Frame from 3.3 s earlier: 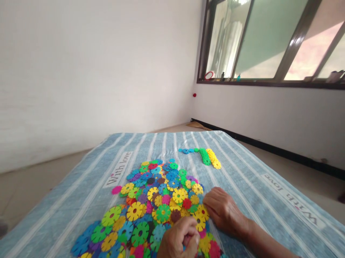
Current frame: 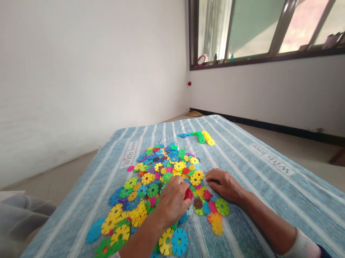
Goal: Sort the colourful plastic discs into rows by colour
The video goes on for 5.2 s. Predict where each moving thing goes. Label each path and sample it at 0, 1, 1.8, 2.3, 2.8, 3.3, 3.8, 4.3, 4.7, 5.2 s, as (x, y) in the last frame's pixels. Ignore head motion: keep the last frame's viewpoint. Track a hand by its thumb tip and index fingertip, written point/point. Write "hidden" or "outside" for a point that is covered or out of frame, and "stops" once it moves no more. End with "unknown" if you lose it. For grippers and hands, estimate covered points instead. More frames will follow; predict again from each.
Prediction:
green plastic disc: hidden hidden (173, 219) (173, 219) (173, 216) (157, 215) (169, 210) (179, 195) (178, 197) (175, 204)
left hand: (188, 198)/(188, 198) (181, 197)/(183, 195) (176, 191)/(178, 188) (169, 215)/(172, 205) (173, 219)/(177, 207) (168, 208)/(170, 213) (165, 206)/(168, 210) (159, 211)/(160, 204) (163, 216)/(162, 206) (162, 204)/(164, 210)
right hand: (209, 183)/(206, 186) (212, 183)/(209, 186) (213, 182)/(209, 184) (213, 182)/(210, 185) (212, 181)/(209, 184) (194, 190)/(193, 194) (170, 214)/(163, 209) (183, 192)/(179, 189) (183, 194)/(180, 191) (179, 203)/(175, 201)

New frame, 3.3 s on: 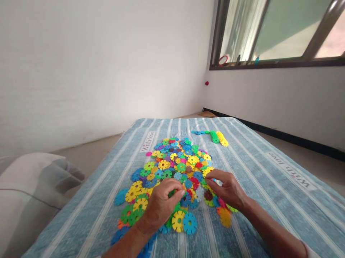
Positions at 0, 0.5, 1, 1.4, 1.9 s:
green plastic disc: (174, 193) (183, 191) (192, 181) (191, 183) (188, 188)
left hand: (183, 189)/(183, 194) (179, 187)/(181, 191) (173, 191)/(174, 186) (175, 197)/(175, 188) (177, 185)/(178, 191)
right hand: (207, 180)/(205, 183) (183, 195)/(177, 190) (195, 180)/(192, 177) (195, 182)/(192, 179) (191, 188)/(188, 186)

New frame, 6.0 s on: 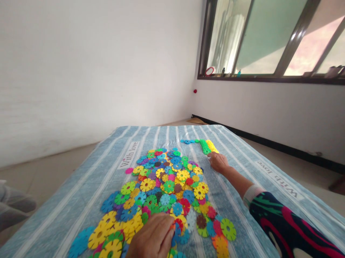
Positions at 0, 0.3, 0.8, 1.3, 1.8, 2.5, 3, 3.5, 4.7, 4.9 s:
green plastic disc: hidden hidden hidden hidden hidden (151, 208) (156, 211) (188, 240) (191, 219) (191, 219)
left hand: (171, 230)/(178, 223) (165, 225)/(171, 219) (152, 211)/(158, 205) (144, 208)/(150, 205) (152, 214)/(154, 211) (152, 211)/(155, 217) (153, 209)/(157, 212) (185, 240)/(188, 243) outside outside/(182, 252)
right hand: (211, 159)/(207, 158) (213, 167)/(211, 168) (213, 194)/(208, 194) (214, 195)/(209, 196) (216, 196)/(210, 197) (216, 196)/(211, 198) (216, 196)/(212, 197) (190, 247)/(184, 245) (197, 220)/(193, 224) (198, 220)/(193, 224)

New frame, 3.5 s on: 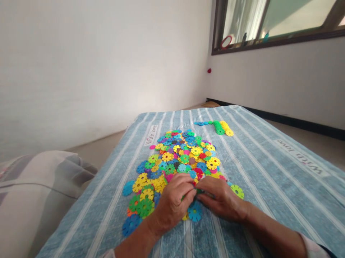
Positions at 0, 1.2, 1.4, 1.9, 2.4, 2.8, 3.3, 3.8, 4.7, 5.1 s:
green plastic disc: (198, 191) (200, 180) stops
left hand: (195, 190)/(197, 193) (191, 224)/(195, 205) (190, 216)/(194, 200) (191, 199)/(191, 184) (191, 193)/(195, 184) (174, 181)/(179, 180) (186, 186)/(189, 182) (189, 183)/(194, 173) (189, 177)/(191, 178) (186, 179)/(188, 180)
right hand: (199, 196)/(195, 195) (206, 180)/(202, 183) stops

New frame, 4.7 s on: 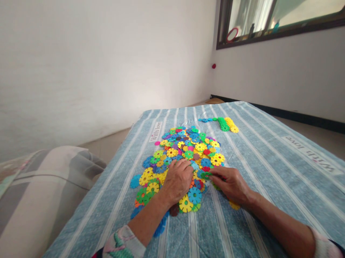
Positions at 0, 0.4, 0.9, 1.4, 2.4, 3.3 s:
green plastic disc: hidden (191, 172) (191, 168) (202, 174) (202, 173) (201, 171)
left hand: (193, 172)/(195, 173) (190, 174)/(192, 175) (189, 170)/(192, 167) (199, 176)/(201, 175) (200, 176)/(206, 171) (203, 173)/(201, 171)
right hand: (210, 176)/(207, 180) (210, 176)/(207, 179) (210, 177)/(206, 180) (209, 177)/(204, 179) (205, 178)/(205, 180) (208, 179)/(210, 188)

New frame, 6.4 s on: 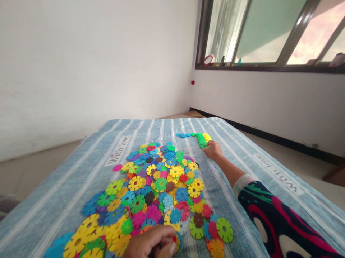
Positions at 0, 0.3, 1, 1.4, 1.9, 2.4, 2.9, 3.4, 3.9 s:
green plastic disc: hidden hidden hidden hidden (139, 213) (142, 208) (156, 223) (176, 244) outside
right hand: (204, 149)/(206, 147) (204, 148)/(206, 146) (204, 150)/(206, 148) (207, 158)/(208, 158) (208, 185)/(209, 188) (207, 189)/(207, 193) (206, 192)/(206, 196) outside/(173, 227) outside/(166, 240)

